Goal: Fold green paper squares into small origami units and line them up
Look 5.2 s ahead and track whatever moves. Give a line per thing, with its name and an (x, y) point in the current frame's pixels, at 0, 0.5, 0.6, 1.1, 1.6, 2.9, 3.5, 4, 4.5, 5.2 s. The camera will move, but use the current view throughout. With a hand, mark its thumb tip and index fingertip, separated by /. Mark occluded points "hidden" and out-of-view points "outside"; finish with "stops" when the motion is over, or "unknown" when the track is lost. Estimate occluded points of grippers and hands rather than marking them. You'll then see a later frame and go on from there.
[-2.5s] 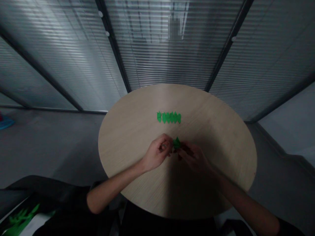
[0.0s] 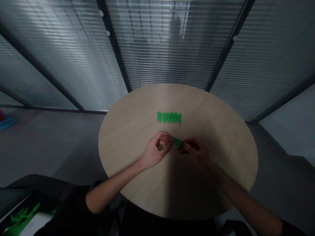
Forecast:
green origami unit: (177, 142) (175, 146) (176, 148) (177, 150) (177, 152) (179, 151) stops
left hand: (173, 143)/(171, 139) (174, 143)/(172, 140) (176, 145)/(174, 143) (174, 148)/(176, 146) (174, 151)/(175, 147) (175, 151)/(176, 150) (174, 152)/(175, 149) (174, 152)/(175, 150) (174, 152)/(175, 149) (178, 152)/(177, 151)
right hand: (183, 143)/(182, 144) (180, 147)/(178, 147) (179, 146)/(178, 147) (179, 148)/(180, 148) (179, 150)/(179, 149) (177, 149)/(178, 148) (178, 148)/(178, 148) stops

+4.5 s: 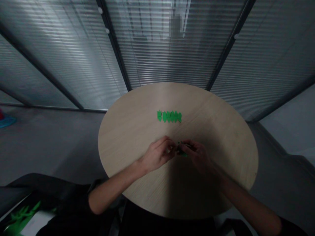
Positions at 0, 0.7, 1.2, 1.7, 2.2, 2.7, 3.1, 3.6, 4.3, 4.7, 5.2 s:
green origami unit: (180, 149) (180, 150) (177, 145) (177, 145) (177, 144) (178, 142) (177, 144) (176, 144) (167, 138) (173, 140) (177, 147)
left hand: (174, 151)/(175, 149) (178, 151)/(177, 151) (177, 145)/(174, 146) (178, 147)/(174, 149) (178, 143)/(174, 147) (176, 143)/(175, 145) (178, 146)/(175, 145) (177, 145)/(173, 146) (165, 138)/(166, 140) (171, 141)/(170, 143) (178, 147)/(172, 149)

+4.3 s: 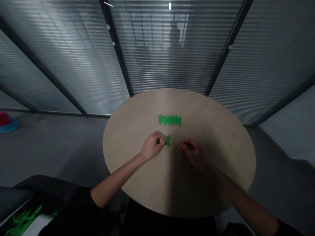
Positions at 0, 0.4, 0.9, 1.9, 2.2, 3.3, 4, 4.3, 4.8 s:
green origami unit: (168, 140) (173, 143) (177, 148) stops
left hand: (166, 140)/(166, 143) (171, 143)/(170, 145) (178, 148)/(172, 151) (179, 148)/(171, 152) (178, 148)/(170, 152) (179, 146)/(171, 151) (179, 146)/(173, 151) stops
right hand: (181, 143)/(180, 145) (178, 145)/(178, 145) (178, 147)/(180, 151) (179, 148)/(181, 151) (181, 148)/(183, 151) (178, 151)/(181, 151) (179, 148)/(180, 149) stops

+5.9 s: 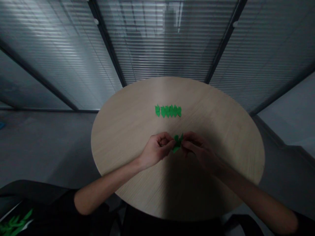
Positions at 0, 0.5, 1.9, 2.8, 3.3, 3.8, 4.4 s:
left hand: (180, 141)/(172, 146) (180, 142)/(173, 146) (181, 143)/(173, 146) (179, 142)/(174, 143) (170, 140)/(170, 141) (163, 130)/(162, 135) (159, 130)/(154, 137)
right hand: (182, 142)/(181, 142) (181, 141)/(183, 145) (180, 141)/(179, 146) (179, 141)/(179, 144) (183, 137)/(181, 136) (188, 131)/(188, 134) (190, 132)/(197, 139)

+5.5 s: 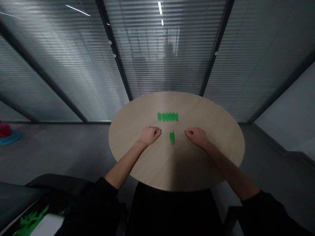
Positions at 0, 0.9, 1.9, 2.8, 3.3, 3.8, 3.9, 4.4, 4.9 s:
green origami unit: (172, 137) (172, 137) (172, 137) (174, 135) (185, 119) (180, 115) stops
right hand: (186, 131)/(191, 137) (186, 131)/(191, 137) (181, 134)/(180, 135) (177, 134)/(178, 137) (187, 118)/(188, 121) (183, 114)/(183, 117) (182, 115)/(182, 117) (182, 116)/(181, 117) (189, 123)/(189, 125)

